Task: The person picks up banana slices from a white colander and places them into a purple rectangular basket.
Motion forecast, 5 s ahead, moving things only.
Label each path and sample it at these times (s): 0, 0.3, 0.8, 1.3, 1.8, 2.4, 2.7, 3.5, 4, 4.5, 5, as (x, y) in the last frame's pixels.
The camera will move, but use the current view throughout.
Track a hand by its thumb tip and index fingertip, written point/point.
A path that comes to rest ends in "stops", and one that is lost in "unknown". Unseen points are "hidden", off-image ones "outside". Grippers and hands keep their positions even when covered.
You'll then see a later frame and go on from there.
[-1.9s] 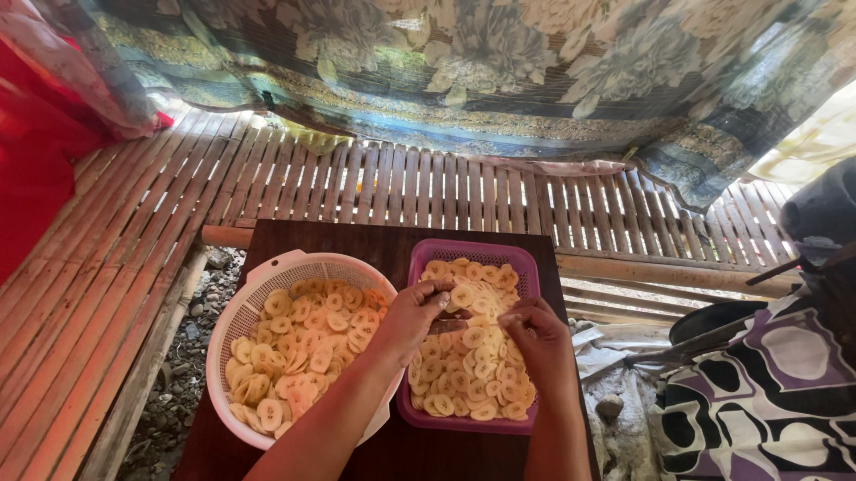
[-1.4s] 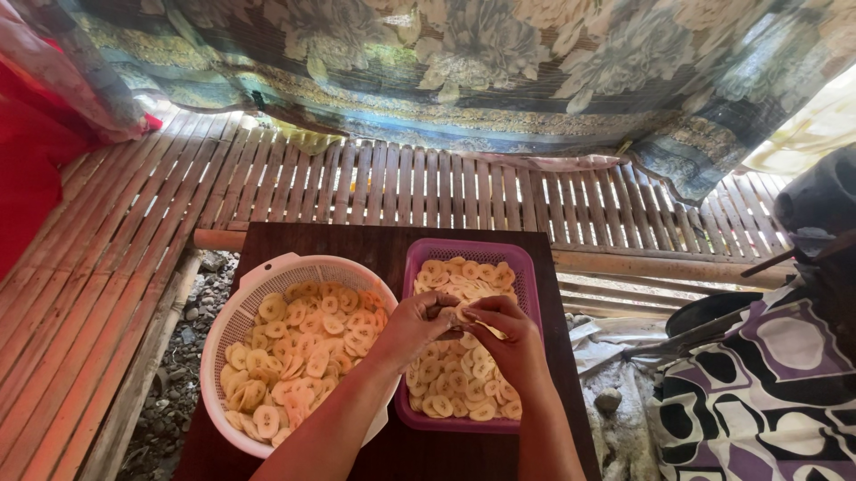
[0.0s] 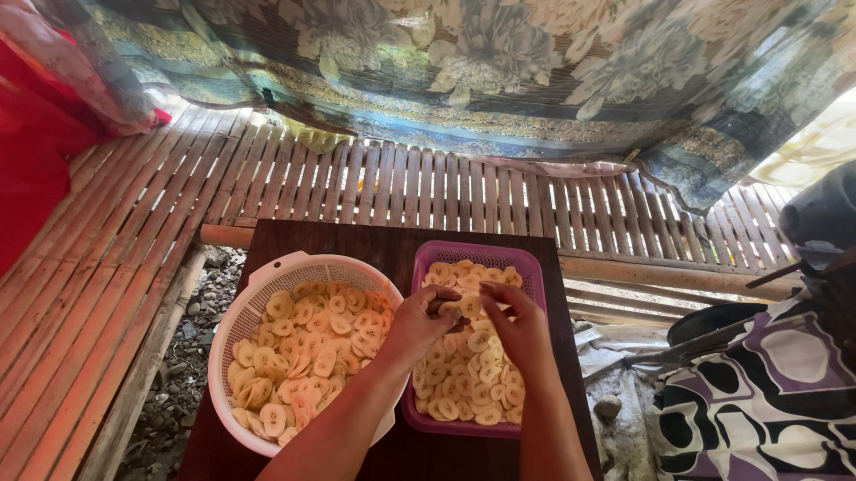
bunch of banana slices: hidden hidden hidden hidden hidden hidden (327, 318) (382, 310) (468, 325) hidden hidden
left hand: (457, 311)/(459, 297) (446, 294)/(457, 287) (445, 294)/(458, 281) (455, 309)/(464, 292) (469, 323)/(471, 306) (327, 322)/(325, 302) (337, 323)/(327, 307) (384, 318)/(385, 316) (467, 339)/(463, 329) (465, 393)/(453, 387) (291, 296)/(314, 283)
right hand: (483, 299)/(482, 286) (483, 306)/(482, 297) (463, 326)/(469, 321) (464, 314)/(479, 308) (505, 336)/(504, 333) (504, 331)/(501, 328) (498, 331)/(495, 327) (444, 327)/(443, 312) (476, 335)/(477, 322) (515, 357)/(517, 352) (507, 361)/(508, 356)

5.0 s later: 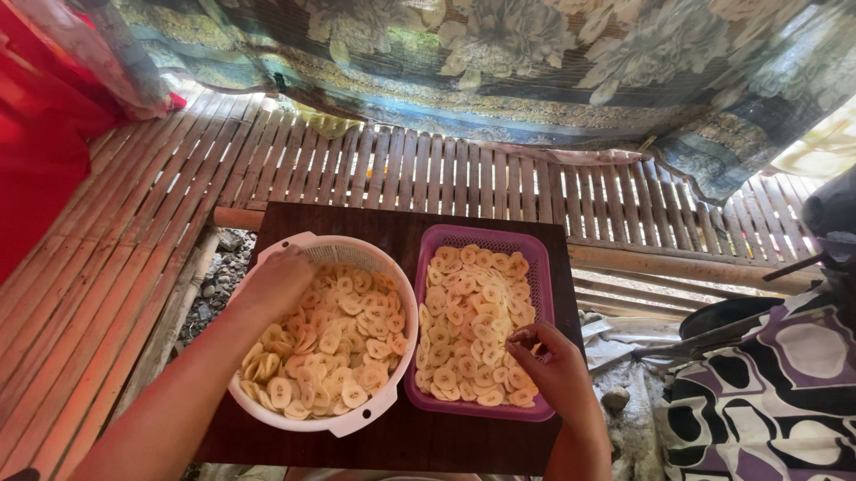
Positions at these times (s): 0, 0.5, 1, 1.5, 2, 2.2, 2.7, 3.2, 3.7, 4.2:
bunch of banana slices: hidden hidden (367, 276) (458, 301) (469, 288) (464, 287) (462, 284) (464, 284) (462, 279) (462, 276)
left hand: (300, 280)/(322, 269) (291, 305)/(297, 288) (356, 270)/(364, 256) (449, 300)/(460, 283) (456, 287)/(464, 274) (454, 283)/(463, 269) (455, 286)/(452, 262) (454, 288)/(451, 262) (453, 285)/(459, 271) (455, 290)/(460, 272)
right hand: (510, 347)/(512, 341) (499, 348)/(499, 339) (471, 321)/(466, 307) (471, 318)/(467, 304) (483, 301)/(482, 293) (508, 274)/(505, 274) (467, 296)/(468, 273) (491, 273)/(485, 265) (467, 292)/(465, 276) (492, 275)/(485, 263)

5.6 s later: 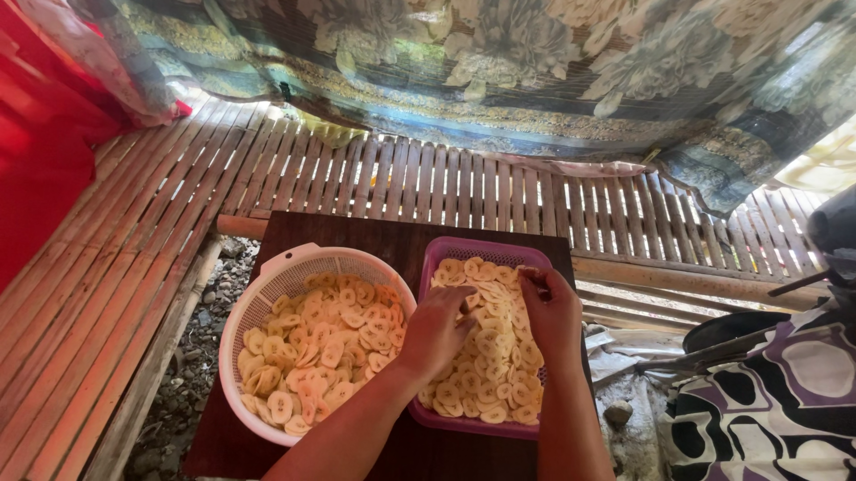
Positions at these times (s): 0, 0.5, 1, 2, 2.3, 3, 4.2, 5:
bunch of banana slices: hidden hidden hidden (430, 316) (451, 321) (455, 319) (452, 313) (456, 310)
left hand: (475, 316)/(472, 287) (283, 342)/(308, 322) (267, 399)/(279, 359) (426, 317)/(440, 312) (456, 329)/(467, 320) (451, 303)/(469, 301) (452, 320)/(466, 302) (452, 310)/(463, 306)
right hand: (523, 279)/(527, 272) (522, 305)/(525, 296) (504, 314)/(504, 307) (440, 327)/(434, 297) (460, 325)/(460, 313) (472, 332)/(467, 311) (467, 331)/(466, 310) (469, 325)/(473, 304)

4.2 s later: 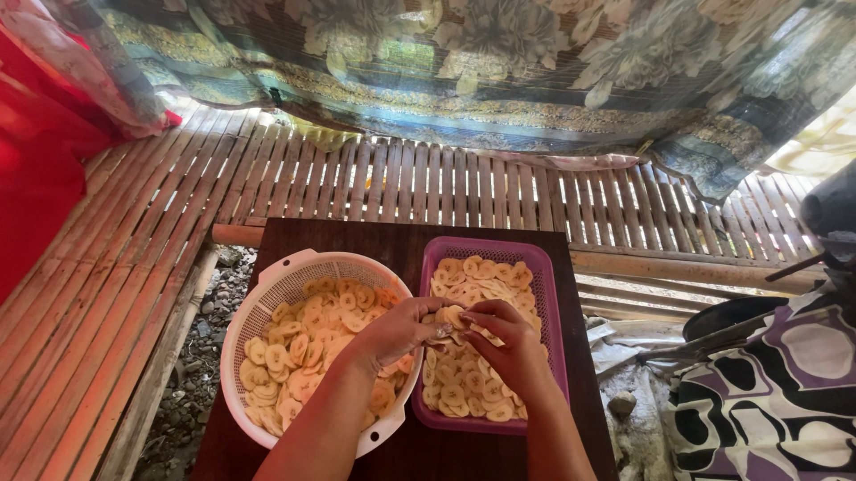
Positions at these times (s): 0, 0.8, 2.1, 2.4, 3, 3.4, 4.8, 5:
bunch of banana slices: (449, 318) (453, 315) (463, 299) (460, 299) (457, 305) (457, 307) (458, 306) (464, 307)
left hand: (450, 325)/(463, 306) (449, 315)/(460, 310) (461, 323)/(467, 291) (464, 313)/(466, 284) (470, 315)/(467, 288) (466, 310)/(470, 296) (454, 309)/(470, 294) (456, 308)/(461, 294)
right hand: (465, 335)/(463, 314) (467, 330)/(471, 309) (453, 313)/(468, 298) (470, 302)/(474, 293) (474, 307)/(477, 296) (479, 311)/(484, 297) (518, 294)/(519, 289) (484, 330)/(478, 315)

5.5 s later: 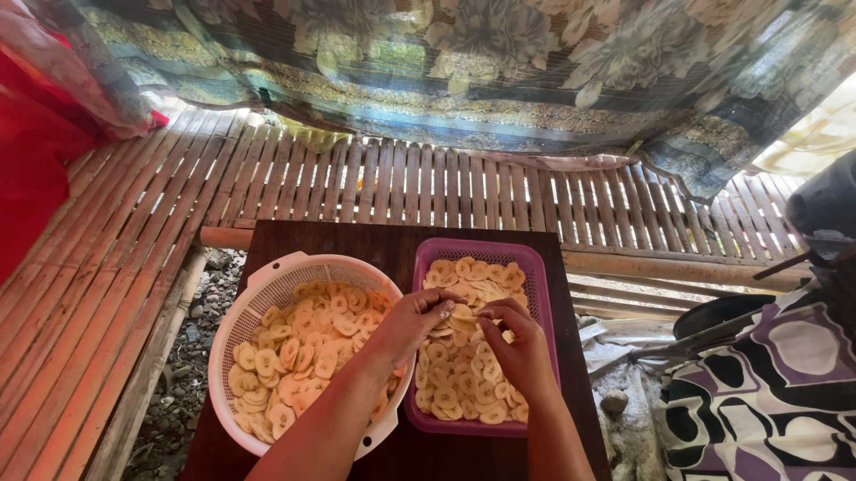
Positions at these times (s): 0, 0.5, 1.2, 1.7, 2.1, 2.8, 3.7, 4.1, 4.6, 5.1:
bunch of banana slices: (459, 313) (460, 308) (456, 316) (451, 311) (453, 312) (451, 312) (454, 298) (454, 300) (434, 304) (452, 302)
left hand: (451, 303)/(464, 304) (448, 317)/(463, 294) (457, 318)/(467, 303) (441, 323)/(456, 294) (444, 326)/(459, 295) (443, 323)/(459, 296) (456, 313)/(458, 310) (457, 317)/(457, 308) (446, 304)/(442, 300) (447, 308)/(446, 266)
right hand: (481, 322)/(480, 316) (476, 326)/(469, 310) (476, 322)/(471, 302) (467, 338)/(460, 319) (485, 319)/(478, 315) (469, 317)/(469, 308) (461, 312)/(468, 292) (472, 310)/(476, 293) (502, 270)/(507, 264) (454, 321)/(461, 301)

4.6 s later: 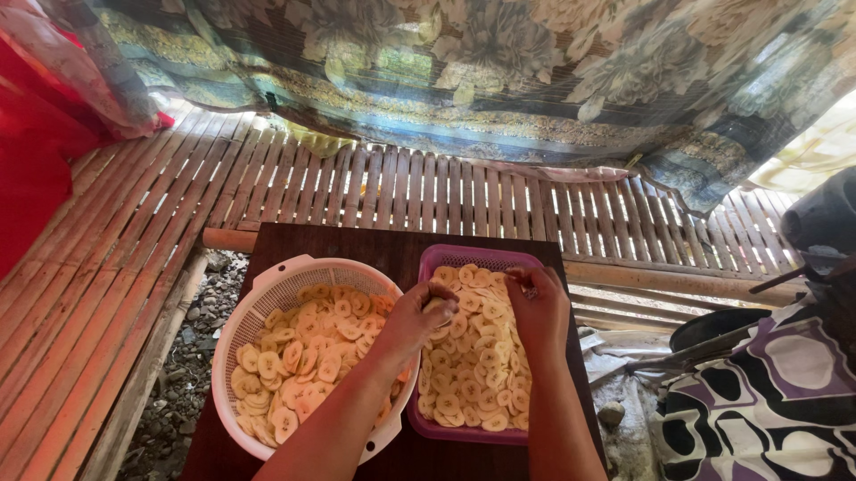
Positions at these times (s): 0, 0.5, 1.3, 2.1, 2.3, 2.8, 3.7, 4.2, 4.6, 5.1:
bunch of banana slices: (440, 309) (458, 307) (458, 309) (459, 315) (461, 319) (463, 328) (463, 338) (455, 314) (464, 307) (464, 305)
left hand: (452, 310)/(447, 305) (453, 314)/(453, 271) (444, 303)/(455, 285) (445, 301)/(455, 294) (448, 300)/(457, 297) (455, 307)/(461, 300) (454, 300)/(461, 301) (441, 311)/(450, 290) (451, 306)/(461, 295) (446, 303)/(456, 295)
right hand: (508, 278)/(513, 271) (460, 326)/(468, 307) (498, 283)/(495, 276) (494, 283)/(500, 281) (464, 316)/(461, 300) (471, 310)/(466, 300) (485, 284)/(484, 277) (471, 343)/(465, 320) (468, 327)/(468, 313) (495, 300)/(495, 295)

